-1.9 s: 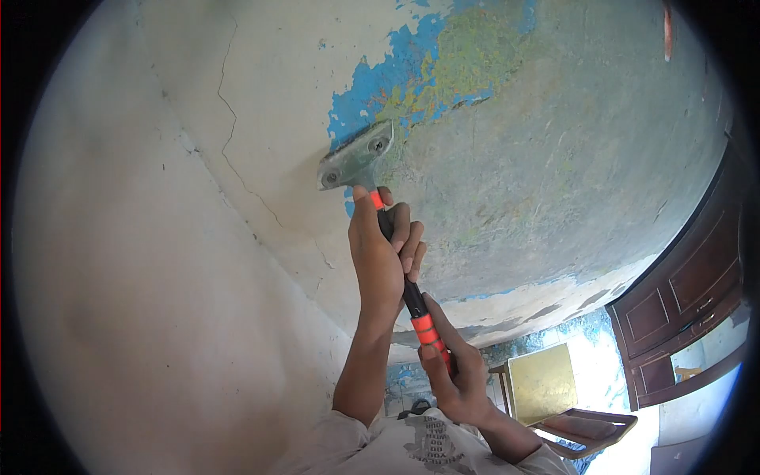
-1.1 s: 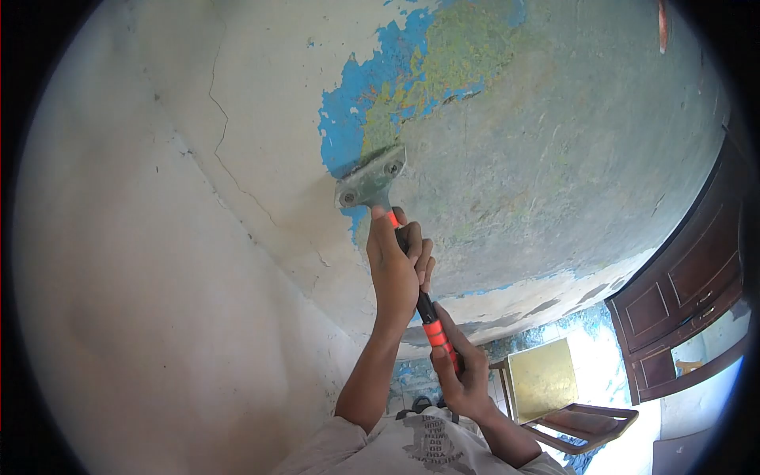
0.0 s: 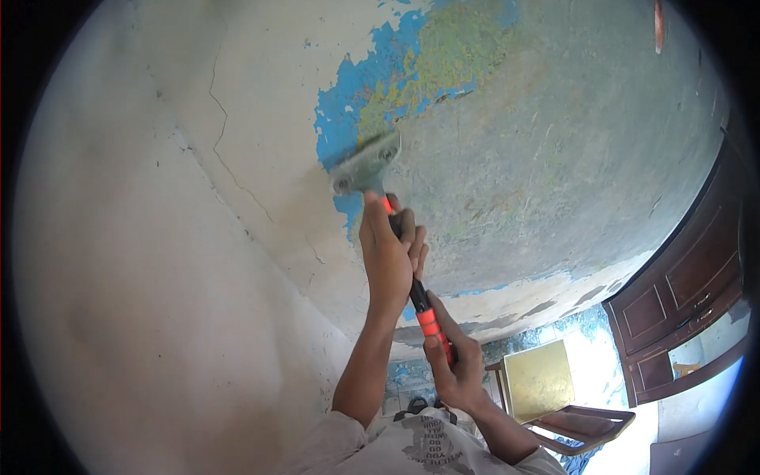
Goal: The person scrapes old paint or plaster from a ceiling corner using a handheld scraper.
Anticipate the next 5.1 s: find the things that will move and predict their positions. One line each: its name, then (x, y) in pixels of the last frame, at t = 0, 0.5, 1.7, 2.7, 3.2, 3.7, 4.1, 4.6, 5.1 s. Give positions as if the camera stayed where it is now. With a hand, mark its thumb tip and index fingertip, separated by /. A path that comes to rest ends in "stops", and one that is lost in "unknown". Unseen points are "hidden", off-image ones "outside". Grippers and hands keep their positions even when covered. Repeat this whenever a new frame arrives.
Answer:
metal scraper with orange and black handle: (387, 207) (389, 196) (414, 197) (390, 213) (391, 214) (378, 217) (376, 203) (372, 212) (370, 199)
left hand: (370, 190)/(405, 208) (369, 186)/(407, 205) (428, 206)/(449, 206) (403, 227)/(422, 219) (405, 225)/(422, 220) (391, 228)/(406, 219) (386, 215)/(407, 215) (379, 215)/(402, 219) (380, 214)/(401, 217)
right hand: (430, 336)/(436, 295) (435, 335)/(438, 292) (492, 307)/(480, 272) (439, 324)/(434, 299) (446, 317)/(438, 292) (433, 319)/(425, 290) (425, 324)/(419, 287) (418, 330)/(412, 294) (417, 332)/(410, 297)

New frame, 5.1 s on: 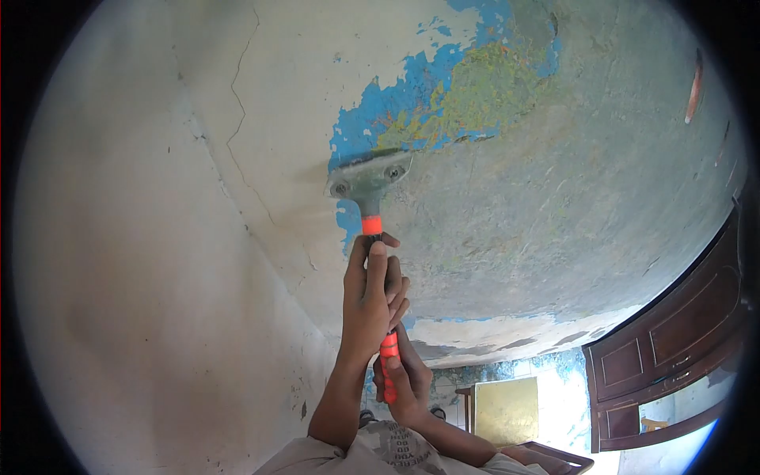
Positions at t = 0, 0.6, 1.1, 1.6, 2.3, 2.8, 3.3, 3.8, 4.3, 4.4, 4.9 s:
metal scraper with orange and black handle: (372, 226) (371, 226) (371, 236) (367, 231) (373, 238) (376, 211) (376, 233) (375, 210) (373, 233) (375, 226) (370, 221)
left hand: (379, 245)/(399, 250) (376, 242)/(397, 250) (376, 247)/(395, 257) (370, 245)/(392, 256) (380, 246)/(401, 257) (383, 231)/(405, 243) (384, 241)/(404, 253) (383, 229)/(404, 241) (381, 242)/(402, 254) (381, 237)/(404, 249) (376, 237)/(400, 248)

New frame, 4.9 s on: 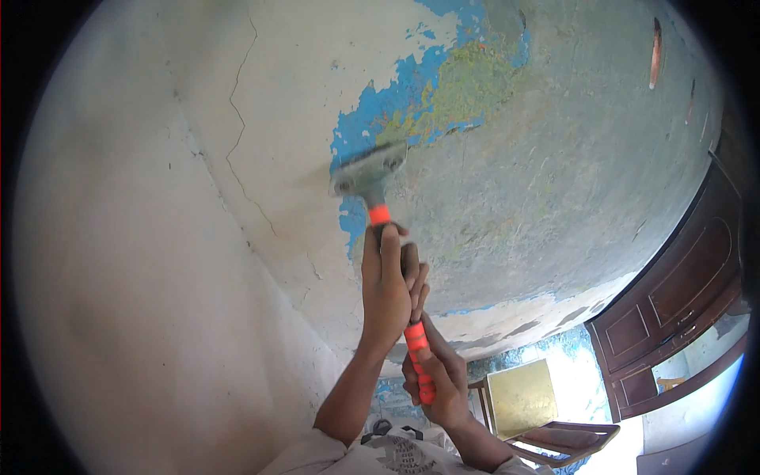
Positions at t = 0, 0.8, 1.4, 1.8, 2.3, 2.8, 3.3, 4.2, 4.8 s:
metal scraper with orange and black handle: (379, 215) (386, 216) (385, 220) (382, 213) (381, 218) (384, 209) (384, 218) (382, 194) (381, 199)
left hand: (389, 227)/(411, 236) (394, 222)/(415, 233) (394, 226)/(415, 237) (391, 223)/(413, 235) (390, 227)/(410, 236) (393, 222)/(413, 233) (393, 226)/(413, 237) (391, 209)/(413, 221) (393, 214)/(414, 224)

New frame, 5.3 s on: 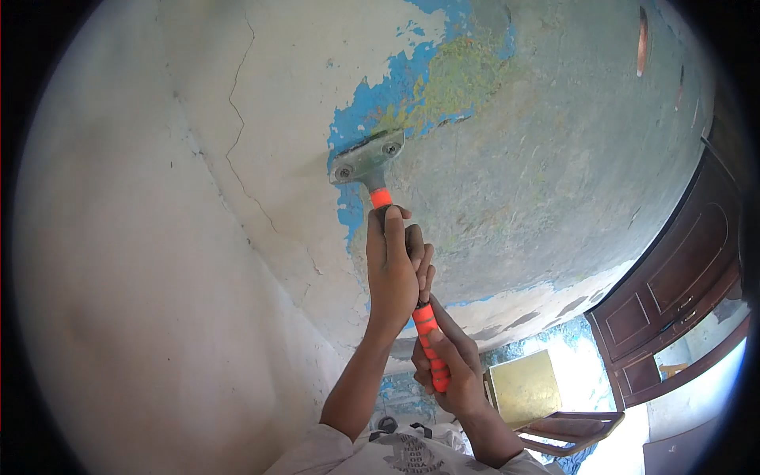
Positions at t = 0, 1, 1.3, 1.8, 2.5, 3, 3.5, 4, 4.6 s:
metal scraper with orange and black handle: (381, 198) (386, 193) (385, 196) (380, 177) (378, 187) (380, 191) (380, 182) (382, 190) (399, 211)
left hand: (392, 201)/(413, 211) (397, 201)/(417, 211) (396, 202)/(416, 211) (394, 189)/(413, 199) (389, 196)/(411, 206) (392, 196)/(412, 206) (392, 192)/(413, 202) (393, 198)/(415, 208) (388, 222)/(432, 224)
right hand: (436, 326)/(423, 294) (444, 326)/(429, 293) (442, 327)/(428, 293) (441, 320)/(426, 286) (437, 324)/(422, 291) (438, 324)/(423, 290) (440, 325)/(424, 290) (442, 324)/(425, 292) (455, 357)/(461, 309)

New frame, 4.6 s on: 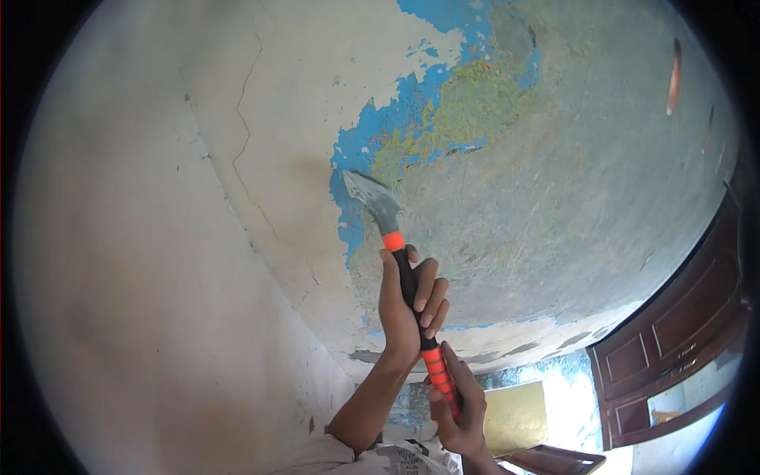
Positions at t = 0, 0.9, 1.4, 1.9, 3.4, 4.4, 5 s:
metal scraper with orange and black handle: (393, 241) (434, 211) (437, 219) (438, 203) (437, 209) (433, 218) (437, 212)
left hand: (379, 253)/(423, 260) (429, 224)/(467, 244) (427, 226)/(457, 259) (427, 217)/(456, 253) (429, 219)/(456, 252) (426, 224)/(455, 254) unknown
right hand: (429, 391)/(444, 346) (454, 363)/(461, 323) (431, 377)/(456, 337) (434, 375)/(457, 336) (432, 371)/(454, 332) (436, 372)/(456, 336) (439, 376)/(461, 336)

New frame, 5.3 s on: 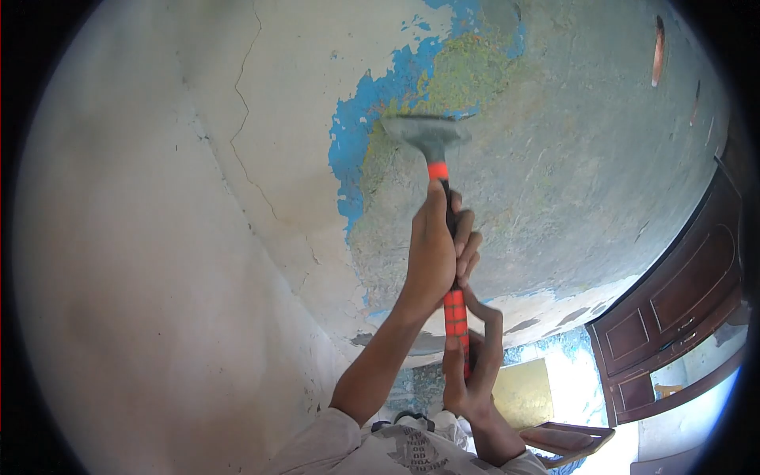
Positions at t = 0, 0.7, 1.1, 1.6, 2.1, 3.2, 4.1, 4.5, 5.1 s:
left hand: (431, 178)/(462, 209) (431, 180)/(463, 209) (432, 175)/(464, 204) (429, 177)/(461, 207) (427, 181)/(457, 213) (423, 182)/(454, 213) (433, 176)/(462, 209) (439, 183)/(467, 213) (446, 182)/(473, 213)

